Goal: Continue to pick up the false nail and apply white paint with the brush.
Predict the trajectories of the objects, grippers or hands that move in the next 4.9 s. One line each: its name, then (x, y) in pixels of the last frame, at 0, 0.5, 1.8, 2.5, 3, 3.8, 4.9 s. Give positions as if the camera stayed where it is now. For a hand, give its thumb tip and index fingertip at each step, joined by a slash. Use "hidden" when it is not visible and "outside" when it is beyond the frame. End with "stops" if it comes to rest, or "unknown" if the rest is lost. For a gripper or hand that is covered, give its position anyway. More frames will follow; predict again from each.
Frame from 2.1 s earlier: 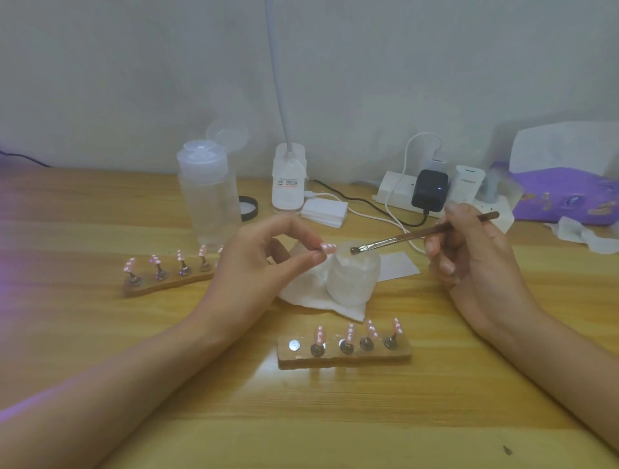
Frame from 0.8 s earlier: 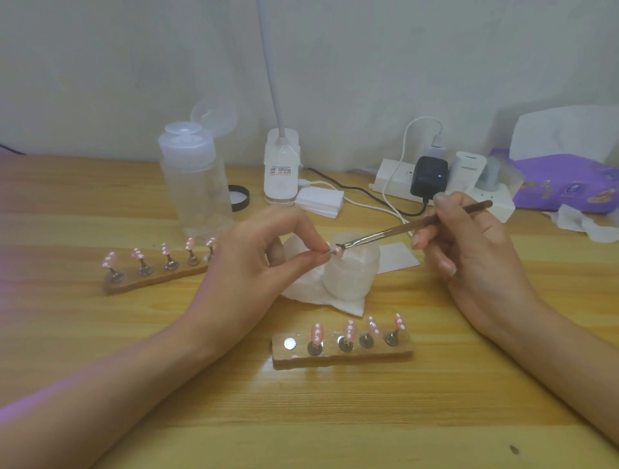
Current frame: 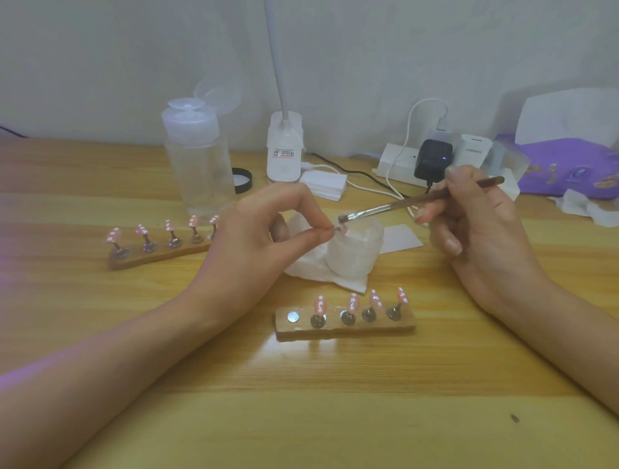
brown-handled nail brush: (423, 199) (429, 201) (477, 168) (447, 193) (446, 205) (452, 198) (448, 197)
pink dotted false nail on metal stand: (339, 229) (341, 227) (340, 227) (281, 146) (297, 306) (288, 302) (292, 306)
pink dotted false nail on metal stand: (372, 306) (372, 306) (372, 306) (372, 306) (372, 306) (372, 306) (381, 319)
left hand: (330, 236)/(321, 237) (331, 235)/(317, 240) (331, 236)/(322, 241) (282, 160)/(279, 161) (307, 322)/(297, 315) (308, 328)/(317, 283) (367, 319)/(377, 323)
right hand: (449, 163)/(449, 191) (452, 168)/(456, 192) (499, 132)/(497, 153) (484, 167)/(483, 179) (470, 170)/(473, 191) (477, 172)/(482, 189) (484, 157)/(476, 185)

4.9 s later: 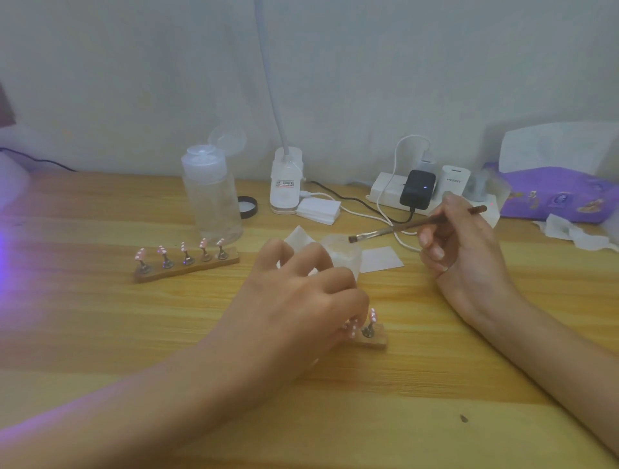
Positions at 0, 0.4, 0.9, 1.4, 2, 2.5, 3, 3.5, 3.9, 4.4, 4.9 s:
brown-handled nail brush: (418, 223) (398, 212) (387, 228) (404, 217) (400, 218) (398, 223) (392, 227) stops
pink dotted false nail on metal stand: (352, 328) (319, 205) (306, 228) (314, 230) (318, 243) stops
left hand: (343, 328)/(347, 331) (326, 214)/(323, 214) (318, 235)/(313, 235) (317, 242)/(308, 239) (312, 248)/(308, 242) (316, 251)/(308, 251) stops
right hand: (447, 190)/(440, 214) (410, 169)/(417, 201) (398, 188)/(399, 219) (428, 183)/(419, 210) (422, 189)/(414, 211) (421, 192)/(416, 216) stops

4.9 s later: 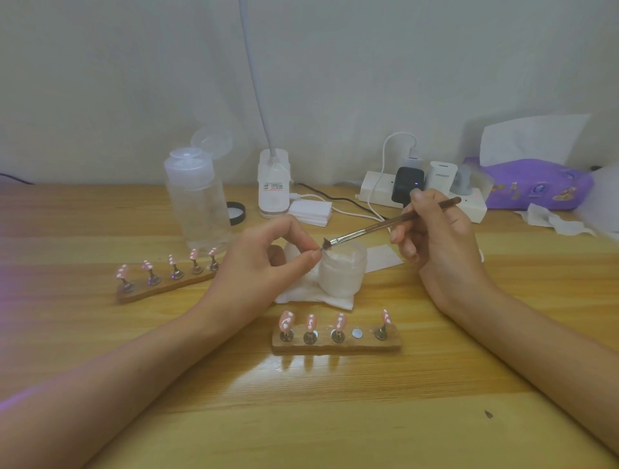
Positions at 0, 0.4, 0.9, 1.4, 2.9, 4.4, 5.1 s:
brown-handled nail brush: (393, 221) (397, 226) (408, 215) (385, 220) (395, 226) (397, 225) (403, 228)
right hand: (414, 189)/(414, 212) (414, 194)/(412, 216) (431, 180)/(426, 205) (384, 184)/(390, 211) (418, 191)/(413, 216) (418, 192)/(417, 217) (423, 195)/(422, 218)

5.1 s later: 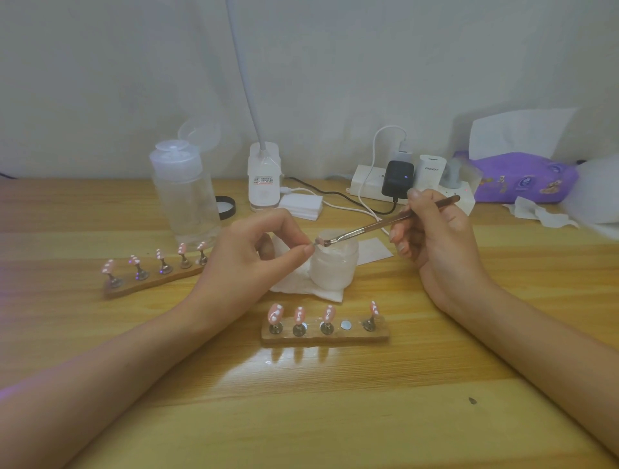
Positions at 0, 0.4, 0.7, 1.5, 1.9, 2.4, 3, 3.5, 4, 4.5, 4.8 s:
brown-handled nail brush: (392, 220) (389, 222) (428, 205) (427, 189) (388, 220) (386, 221) (388, 219) (397, 217) (393, 220) (425, 214) (422, 213)
right hand: (411, 188)/(411, 211) (405, 188)/(407, 213) (446, 165)/(446, 192) (446, 165)/(444, 180) (414, 185)/(405, 212) (407, 187)/(403, 210) (412, 186)/(407, 210) (420, 185)/(414, 208) (415, 186)/(410, 214) (446, 182)/(442, 203) (441, 192)/(434, 197)

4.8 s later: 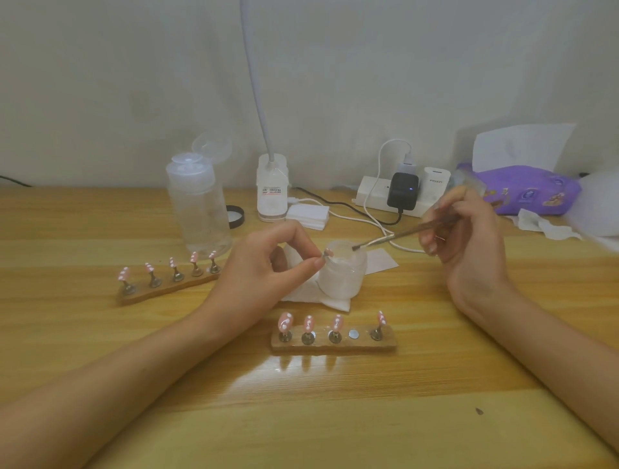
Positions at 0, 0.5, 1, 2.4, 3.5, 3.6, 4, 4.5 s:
brown-handled nail brush: (427, 225) (441, 226) (428, 230) (432, 228) (392, 230) (399, 225) (410, 231) (409, 227)
pink dotted false nail on metal stand: (327, 254) (319, 241) (361, 224) hidden (355, 327) stops
pink dotted false nail on metal stand: (379, 325) (379, 325) (379, 325) hidden (327, 220) (326, 232) (327, 242) (320, 246)
left hand: (322, 261)/(314, 264) (316, 249)/(315, 249) (375, 233)/(369, 234) (374, 326)/(384, 333) (328, 226)/(328, 221) (328, 235)/(326, 231) (325, 249)/(320, 244) (320, 251)/(319, 244)
right hand: (446, 205)/(440, 209) (463, 209)/(463, 210) (450, 210)/(452, 212) (450, 208)/(450, 211) (403, 192)/(394, 223) (423, 182)/(407, 215) (436, 189)/(424, 217) (432, 199)/(427, 217)

